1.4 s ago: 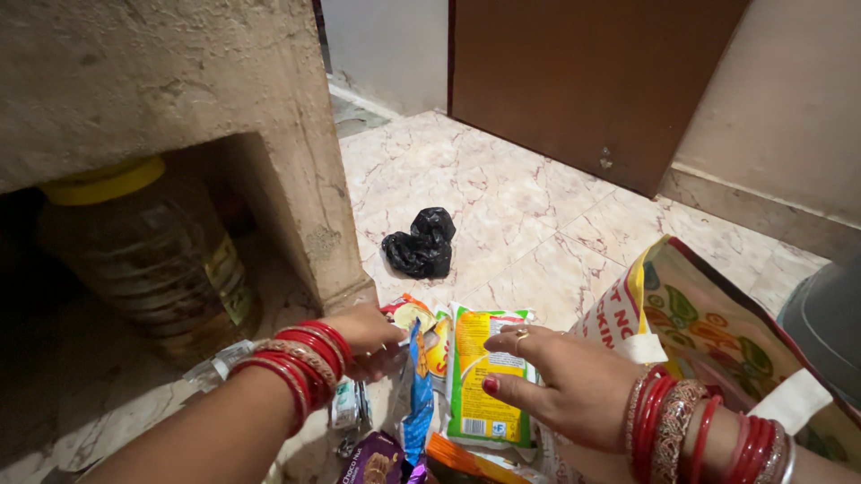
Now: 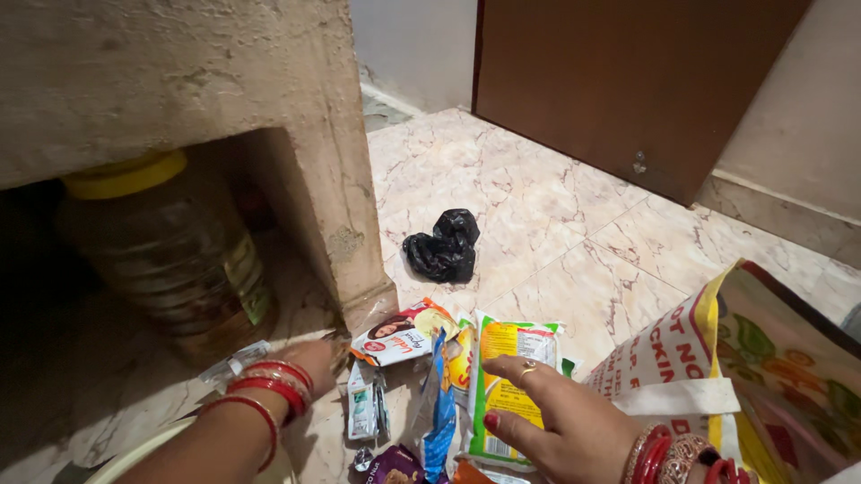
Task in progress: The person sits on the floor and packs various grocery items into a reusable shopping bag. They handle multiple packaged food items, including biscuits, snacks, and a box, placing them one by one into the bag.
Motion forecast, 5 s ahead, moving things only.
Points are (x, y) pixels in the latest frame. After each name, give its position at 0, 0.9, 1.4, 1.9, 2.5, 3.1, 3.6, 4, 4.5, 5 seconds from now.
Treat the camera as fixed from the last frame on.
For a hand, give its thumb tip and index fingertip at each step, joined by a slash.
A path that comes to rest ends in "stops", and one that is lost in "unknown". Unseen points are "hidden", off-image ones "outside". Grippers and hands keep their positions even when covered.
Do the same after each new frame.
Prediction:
brown and white spice sachet pack: (342, 350) (309, 339) (282, 368) (313, 419) (344, 423) (316, 388) (362, 322) (530, 335) (548, 345) (532, 353)
left hand: (324, 380)/(319, 374) (305, 327)/(305, 319) (250, 353)/(251, 347) (314, 345)/(320, 329) (328, 428)/(325, 419) (311, 461)/(320, 426) (367, 310)/(335, 301) (497, 294)/(490, 288) (403, 360)/(404, 357) (395, 405)/(407, 391)
right hand: (493, 422)/(486, 366) (488, 420)/(486, 368) (479, 438)/(473, 381) (470, 429)/(465, 374) (473, 410)/(469, 362) (476, 400)/(477, 355) (499, 361)/(496, 333) (536, 324)/(538, 291) (563, 338)/(559, 335) (544, 352)/(541, 352)

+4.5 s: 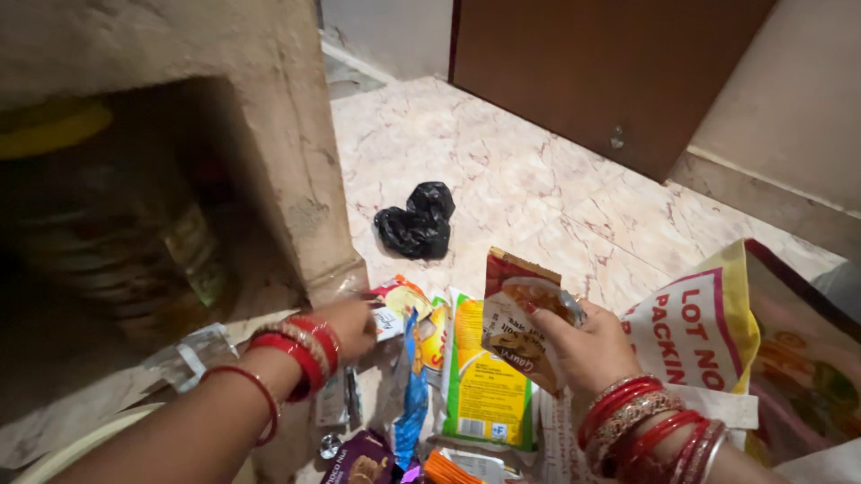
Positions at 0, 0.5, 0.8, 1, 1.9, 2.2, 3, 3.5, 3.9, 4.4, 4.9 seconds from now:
brown and white spice sachet pack: (522, 320) (505, 329) (499, 331) (500, 332) (570, 306) (610, 303) (582, 398) (599, 249) (596, 227) (569, 210) hidden
purple taped sachet pack: hidden hidden hidden hidden (478, 219) (570, 199) (586, 308) (585, 322) (583, 313) (572, 286) (531, 318)
left hand: (370, 338)/(372, 335) (364, 384)/(377, 369) (365, 389)/(377, 353) (370, 360)/(373, 350) (444, 206)/(445, 171) (525, 189)/(539, 168) (551, 259)/(551, 249) (558, 268)/(554, 229) (581, 301)/(572, 292) (564, 282)/(555, 263) (515, 295)/(526, 259)
right hand: (537, 313)/(534, 309) (517, 328)/(515, 326) (511, 333)/(507, 334) (513, 334)/(506, 329) (592, 285)/(583, 288) (648, 266)/(618, 276) (672, 249)/(568, 295) (596, 316)/(570, 295) (597, 299)/(580, 271) (567, 318)/(553, 318) (541, 350)/(537, 339)

